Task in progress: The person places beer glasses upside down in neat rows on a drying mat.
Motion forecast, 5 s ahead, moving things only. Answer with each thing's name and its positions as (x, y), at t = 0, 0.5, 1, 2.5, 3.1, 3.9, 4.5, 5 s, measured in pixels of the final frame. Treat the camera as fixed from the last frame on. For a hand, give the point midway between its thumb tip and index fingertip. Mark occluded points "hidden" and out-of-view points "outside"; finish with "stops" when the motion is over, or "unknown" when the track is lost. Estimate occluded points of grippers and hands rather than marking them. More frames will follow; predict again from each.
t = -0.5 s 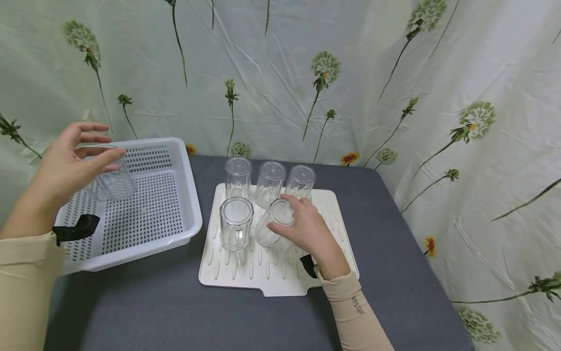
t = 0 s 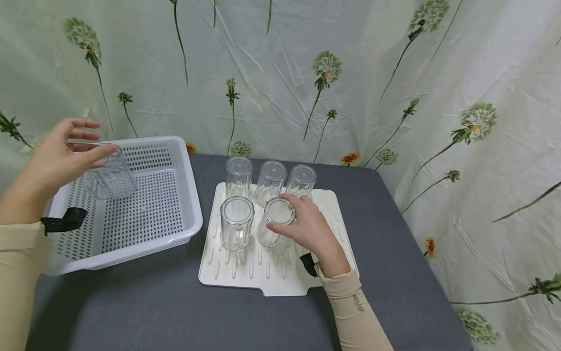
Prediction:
left hand: (102, 134) (96, 131) (95, 135) (102, 148) (105, 149) (102, 151) (98, 152) (91, 153)
right hand: (271, 211) (269, 209) (269, 208) (268, 206) (270, 206) (276, 206) (280, 206) (284, 205)

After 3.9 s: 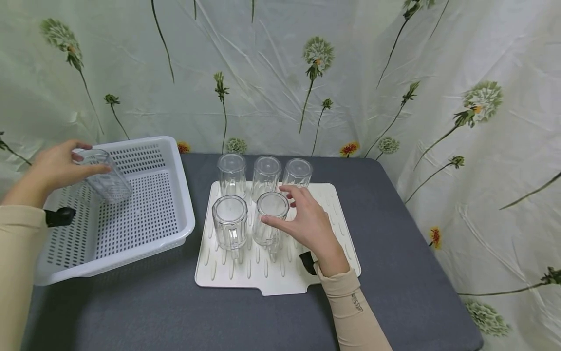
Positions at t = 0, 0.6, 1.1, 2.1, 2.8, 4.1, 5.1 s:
clear beer glass with handle: (105, 176) (104, 177) (102, 178) (99, 181) (101, 184) (108, 178) (125, 168)
left hand: (89, 156) (85, 157) (79, 158) (70, 163) (71, 167) (78, 161) (95, 157)
right hand: (269, 204) (274, 204) (277, 203) (281, 198) (279, 192) (272, 187) (269, 183)

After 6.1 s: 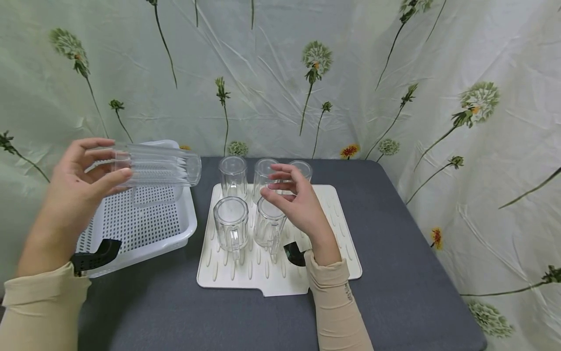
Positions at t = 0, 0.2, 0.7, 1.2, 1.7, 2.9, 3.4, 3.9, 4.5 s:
clear beer glass with handle: (153, 166) (160, 167) (176, 169) (191, 173) (204, 178) (243, 186) (248, 183) (251, 184) (253, 185)
left hand: (117, 159) (121, 159) (137, 162) (151, 164) (166, 169) (207, 179) (212, 177) (214, 178) (217, 180)
right hand: (264, 179) (264, 178) (263, 178) (263, 177) (261, 175) (266, 177) (278, 175) stops

